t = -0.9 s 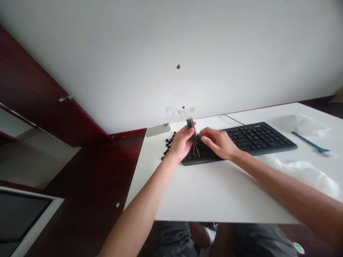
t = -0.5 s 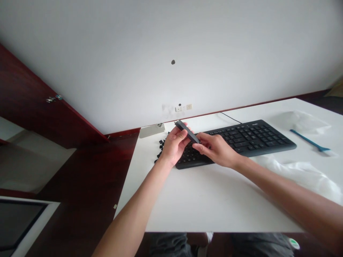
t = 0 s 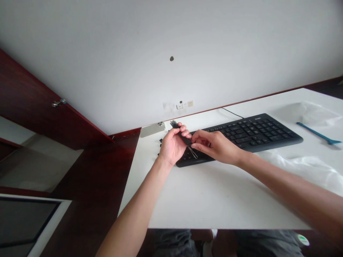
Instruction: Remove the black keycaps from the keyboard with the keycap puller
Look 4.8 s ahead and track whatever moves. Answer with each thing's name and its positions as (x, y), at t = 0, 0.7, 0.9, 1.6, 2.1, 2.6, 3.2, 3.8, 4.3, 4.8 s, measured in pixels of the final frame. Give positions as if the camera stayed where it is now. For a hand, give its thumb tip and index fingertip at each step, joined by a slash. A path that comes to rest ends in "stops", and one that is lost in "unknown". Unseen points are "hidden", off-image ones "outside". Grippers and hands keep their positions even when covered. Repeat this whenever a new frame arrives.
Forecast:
dark gray keycap puller with wire loops: (183, 136) (184, 140) (186, 141) (184, 140) (191, 131) (232, 119) (233, 131) (226, 129) (226, 135) (224, 138)
left hand: (182, 129)/(180, 126) (201, 139)/(182, 145) (203, 143)/(185, 145) (189, 130)/(184, 142) (188, 126)/(191, 130) (204, 145)/(203, 140) (214, 156)/(211, 147) (213, 155)/(210, 145) (214, 154)/(210, 147) (213, 153)/(209, 148)
right hand: (192, 146)/(195, 145) (192, 161)/(184, 130) (193, 160)/(185, 129) (190, 160)/(185, 126) (198, 139)/(196, 134) (216, 118)/(212, 123) (220, 131)/(218, 139) (214, 134)/(216, 144) (215, 139)/(217, 147) (217, 145)/(221, 151)

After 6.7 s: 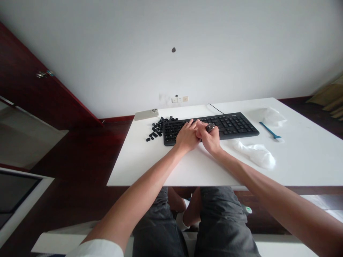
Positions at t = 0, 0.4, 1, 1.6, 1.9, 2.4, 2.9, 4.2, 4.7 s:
dark gray keycap puller with wire loops: (208, 129) (210, 132) (217, 123) (212, 116) (216, 113) (214, 114) (213, 119) (215, 115) (215, 116)
left hand: (200, 134)/(204, 124) (200, 133)/(202, 124) (201, 127)/(200, 127) (168, 117)/(173, 118) (162, 120)/(166, 120) (199, 131)/(200, 129) (197, 128)/(198, 129) (194, 131)/(198, 132) (194, 130)/(198, 131)
right hand: (197, 121)/(204, 135) (198, 124)/(205, 138) (216, 111)/(213, 122) (215, 102)/(209, 114) (212, 102)/(207, 117) (211, 103)/(208, 117) (207, 107)/(209, 117) (216, 97)/(215, 113) (214, 98)/(215, 112)

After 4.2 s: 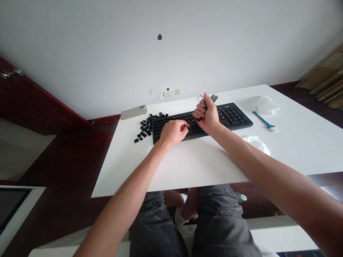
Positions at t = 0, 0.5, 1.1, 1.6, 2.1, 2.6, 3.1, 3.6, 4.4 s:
dark gray keycap puller with wire loops: (205, 109) (205, 110) (206, 108) (205, 109) (198, 109) (189, 106) (183, 108) (189, 108) (212, 108)
right hand: (205, 88)/(205, 107) (203, 90)/(205, 105) (205, 88)/(206, 105) (201, 90)/(203, 105) (188, 94)/(194, 108) (175, 99)/(186, 107) (171, 107)/(181, 107) (177, 106)/(187, 113) (196, 117)/(196, 117)

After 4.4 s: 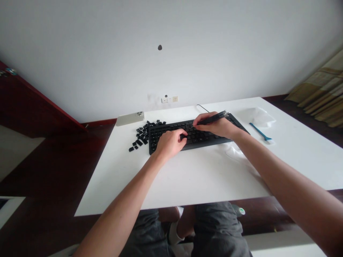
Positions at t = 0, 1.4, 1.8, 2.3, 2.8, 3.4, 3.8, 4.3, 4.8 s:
dark gray keycap puller with wire loops: (211, 119) (203, 127) (203, 126) (192, 137) (198, 126) (195, 127) (197, 123) (186, 132) (189, 127)
left hand: (184, 139)/(187, 136) (189, 143)/(185, 136) (190, 144)/(187, 138) (189, 142)/(182, 132) (190, 144)/(182, 133) (185, 137)/(182, 135) stops
right hand: (195, 127)/(195, 127) (196, 131)/(191, 134) (195, 131)/(191, 133) (193, 133)/(190, 139) (192, 130)/(188, 133) (199, 128)/(186, 131) (191, 127)/(186, 130) (193, 130)/(188, 131) (193, 129)/(192, 133)

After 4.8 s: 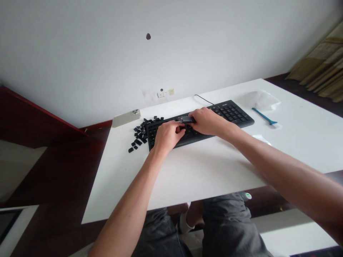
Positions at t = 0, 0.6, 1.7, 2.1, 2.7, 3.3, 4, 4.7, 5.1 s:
dark gray keycap puller with wire loops: (188, 120) (191, 124) (186, 134) (192, 134) (197, 123) (186, 112) (199, 101) (194, 109) (193, 107)
left hand: (183, 130)/(185, 128) (183, 130)/(184, 129) (181, 130)/(180, 125) (184, 130)/(184, 128) (185, 130)/(184, 124) (176, 120)/(177, 123) (172, 118)/(173, 120) (177, 125)/(178, 122) (177, 123)/(178, 122)
right hand: (192, 122)/(192, 126) (195, 122)/(187, 124) (187, 122)/(184, 129) (192, 126)/(188, 131) (197, 123)/(188, 124) (177, 117)/(179, 121) (181, 107)/(185, 115) (181, 114)/(182, 115) (180, 116)/(180, 115)

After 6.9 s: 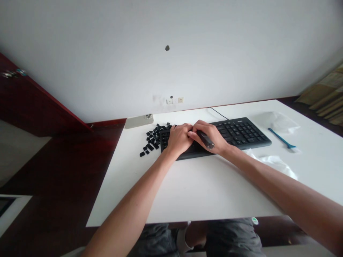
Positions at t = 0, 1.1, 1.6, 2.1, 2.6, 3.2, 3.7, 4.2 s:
dark gray keycap puller with wire loops: (204, 138) (207, 140) (213, 139) (220, 129) (218, 123) (216, 122) (215, 124) (210, 127)
left hand: (192, 132)/(195, 134) (193, 131)/(199, 131) (194, 129)/(199, 133) (164, 124)/(165, 122) (181, 129)/(183, 129) (194, 137)/(195, 135) stops
right hand: (189, 135)/(196, 137) (194, 132)/(196, 137) (199, 128)/(200, 134) (206, 119)/(204, 128) (204, 118)/(206, 127) (200, 121)/(205, 130) (200, 130)/(198, 129) (201, 131)/(199, 134)

